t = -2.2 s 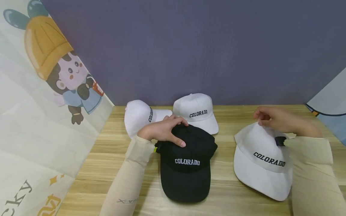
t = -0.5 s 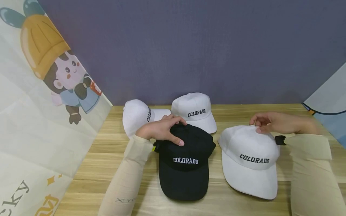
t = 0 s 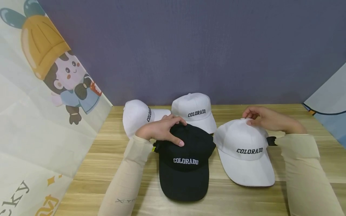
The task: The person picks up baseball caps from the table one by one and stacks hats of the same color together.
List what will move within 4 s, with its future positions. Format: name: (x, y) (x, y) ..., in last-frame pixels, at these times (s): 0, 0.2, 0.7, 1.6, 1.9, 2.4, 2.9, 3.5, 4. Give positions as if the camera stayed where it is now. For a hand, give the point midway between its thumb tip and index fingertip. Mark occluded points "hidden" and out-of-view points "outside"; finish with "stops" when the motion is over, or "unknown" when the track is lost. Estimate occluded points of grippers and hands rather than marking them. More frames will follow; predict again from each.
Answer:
white Colorado baseball cap: (141, 116) (141, 116) (141, 116) (145, 118) (145, 117) (147, 109) (153, 97) (189, 88) hidden
left hand: (186, 135) (184, 131) (146, 102) (131, 108) (129, 102) (133, 91) (137, 85) (145, 82) (178, 96)
right hand: (248, 121) (247, 120) (247, 119) (251, 117) (252, 117) (251, 116) (252, 114) (251, 111) (250, 103)

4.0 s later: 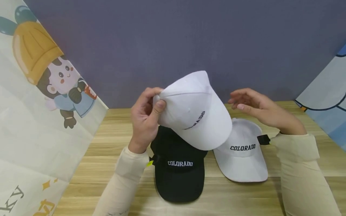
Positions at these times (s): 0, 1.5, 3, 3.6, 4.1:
white Colorado baseball cap: (195, 110) (244, 156) (242, 153) stops
left hand: (165, 97) (211, 136) (218, 125) (231, 130) (235, 147)
right hand: (239, 102) (277, 126) (268, 129) (265, 123) (252, 136)

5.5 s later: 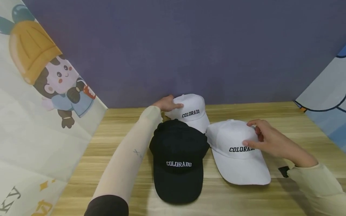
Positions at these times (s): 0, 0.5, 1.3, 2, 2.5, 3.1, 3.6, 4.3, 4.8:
white Colorado baseball cap: (188, 112) (187, 111) (184, 103) (211, 92) (227, 106) (241, 137) (247, 148) (244, 157) (241, 158)
left hand: (180, 102) (177, 102) (193, 90) (212, 82) (225, 90) (244, 119) (248, 128) (233, 129) (231, 132)
right hand: (250, 134) (249, 134) (246, 137) (247, 135) (258, 127) (289, 110) (287, 121) (271, 127) (263, 129)

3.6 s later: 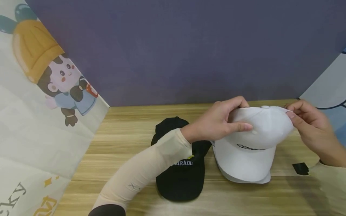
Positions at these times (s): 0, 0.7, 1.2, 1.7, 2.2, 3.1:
white Colorado baseball cap: (252, 142) (250, 152) stops
left hand: (253, 122) (237, 124) (235, 127) (227, 127) (223, 133) (237, 143)
right hand: (292, 115) (275, 122) (267, 124) (269, 124) (271, 125) (267, 122)

